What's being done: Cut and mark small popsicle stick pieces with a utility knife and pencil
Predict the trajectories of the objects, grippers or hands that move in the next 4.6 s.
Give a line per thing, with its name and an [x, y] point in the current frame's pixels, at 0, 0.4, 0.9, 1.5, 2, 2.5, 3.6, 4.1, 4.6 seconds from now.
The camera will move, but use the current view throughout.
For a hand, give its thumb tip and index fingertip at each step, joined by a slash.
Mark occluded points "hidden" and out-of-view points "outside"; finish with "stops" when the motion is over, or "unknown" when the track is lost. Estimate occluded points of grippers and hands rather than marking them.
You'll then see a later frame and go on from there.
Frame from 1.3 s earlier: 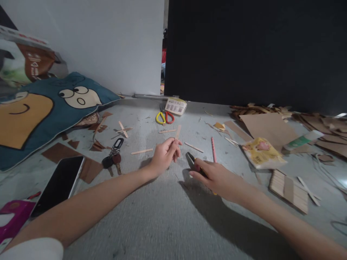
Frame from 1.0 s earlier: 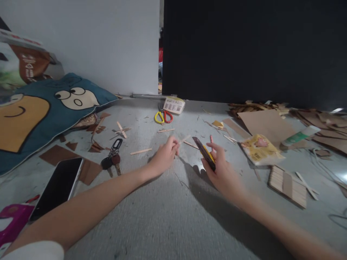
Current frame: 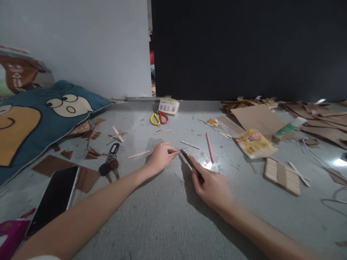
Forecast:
small popsicle stick piece: [181, 150] [180, 150] [181, 150] [182, 151] [181, 151] [181, 151] [181, 152] [178, 151] [181, 141]
left hand: [178, 152]/[179, 154] [178, 152]/[179, 153] [178, 152]/[179, 154] [178, 152]/[181, 155] [177, 152]/[181, 155] [177, 153]/[181, 156] [177, 152]/[181, 154] [179, 149]/[180, 150] [179, 143]/[178, 146]

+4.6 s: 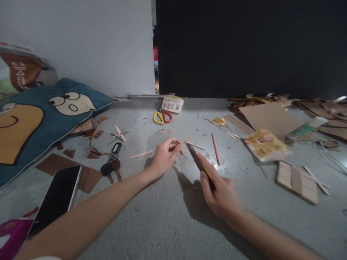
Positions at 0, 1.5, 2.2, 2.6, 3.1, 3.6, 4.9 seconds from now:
left hand: [184, 144]/[182, 146] [184, 149]/[185, 146] [182, 149]/[181, 139] [182, 145]/[181, 143] [184, 146]/[183, 150] [184, 147]/[184, 149] [181, 147]/[181, 151]
right hand: [203, 174]/[198, 156] [202, 172]/[197, 155] [201, 167]/[195, 155] [202, 171]/[197, 154] [200, 171]/[195, 154] stops

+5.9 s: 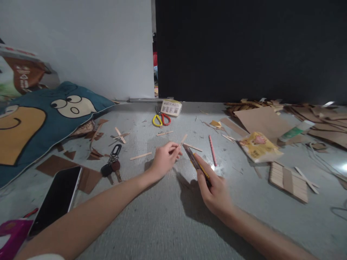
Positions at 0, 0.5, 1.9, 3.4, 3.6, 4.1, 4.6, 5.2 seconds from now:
yellow and black utility knife: [198, 165] [198, 165] [190, 167] [187, 167] [186, 165] [187, 163] [194, 164] [197, 163]
small popsicle stick piece: [183, 140] [185, 144] [181, 152] [182, 151] [182, 151] [181, 150] [182, 143] [183, 141]
left hand: [182, 146]/[180, 151] [182, 147]/[181, 154] [178, 153]/[181, 155] [177, 152]/[179, 154] [177, 152]/[180, 154] [176, 153]/[179, 155] [177, 146]/[179, 148] [181, 145]/[181, 145]
right hand: [200, 173]/[194, 156] [200, 171]/[195, 155] [193, 173]/[188, 159] [190, 175]/[186, 159] [190, 174]/[186, 158] [190, 171]/[186, 155] [196, 171]/[191, 154] [198, 171]/[195, 155]

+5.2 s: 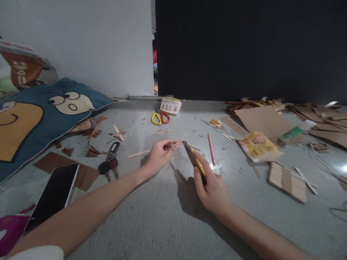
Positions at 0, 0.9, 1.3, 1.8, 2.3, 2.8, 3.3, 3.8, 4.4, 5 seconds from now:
left hand: [180, 144]/[179, 144] [179, 143]/[179, 144] [178, 144]/[179, 147] [178, 145]/[179, 148] [178, 146]/[179, 149] [178, 146]/[179, 148] [179, 146]/[179, 149] [177, 146]/[179, 148] [178, 143]/[177, 144] [185, 145]/[183, 150]
right hand: [195, 170]/[193, 154] [195, 171]/[192, 155] [195, 172]/[192, 154] [195, 171]/[191, 156] [195, 170]/[189, 157] [195, 167]/[189, 156] [197, 162]/[190, 155] [199, 162]/[190, 154] [200, 162]/[193, 154] [193, 165]/[190, 159]

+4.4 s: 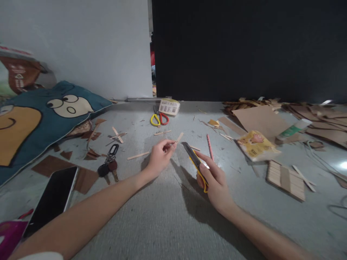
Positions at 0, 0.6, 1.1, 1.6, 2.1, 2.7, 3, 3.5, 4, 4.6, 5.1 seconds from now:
yellow and black utility knife: [197, 163] [192, 165] [196, 167] [196, 167] [196, 167] [196, 167] [196, 167] [196, 167] [196, 167] [193, 167] [203, 152]
small popsicle stick piece: [178, 139] [183, 142] [191, 162] [193, 161] [193, 160] [191, 160] [193, 157] [194, 157] [195, 157] [182, 148] [182, 147]
left hand: [177, 144]/[177, 145] [184, 146]/[182, 151] [197, 168]/[195, 165] [198, 170]/[193, 167] [197, 172]/[192, 165] [196, 168]/[193, 161] [195, 163]/[192, 158] [197, 167]/[194, 159] [198, 165]/[197, 157] [183, 149]/[183, 151] [181, 148]/[180, 150]
right hand: [199, 162]/[192, 154] [193, 165]/[190, 159] [197, 161]/[196, 161] [198, 161]/[196, 165] [198, 162]/[196, 166] [200, 161]/[195, 162] [196, 163]/[192, 163] [196, 165]/[192, 164] [194, 164]/[193, 167] [187, 168]/[186, 161] [208, 156]/[204, 154]

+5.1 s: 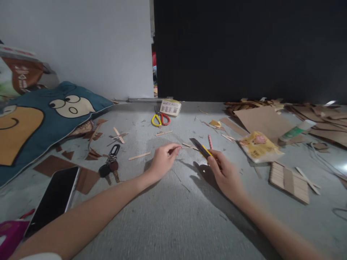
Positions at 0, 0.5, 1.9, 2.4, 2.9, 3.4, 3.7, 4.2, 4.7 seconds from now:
yellow and black utility knife: [204, 152] [205, 161] [191, 165] [191, 167] [188, 167] stops
small popsicle stick piece: [184, 147] [179, 148] [173, 154] stops
left hand: [182, 148]/[181, 150] [176, 147]/[174, 148] [172, 145]/[170, 146] stops
right hand: [209, 157]/[205, 154] [205, 164]/[200, 157] [195, 170]/[186, 159] [193, 173]/[185, 160] [191, 175]/[182, 159] [189, 177]/[182, 163] stops

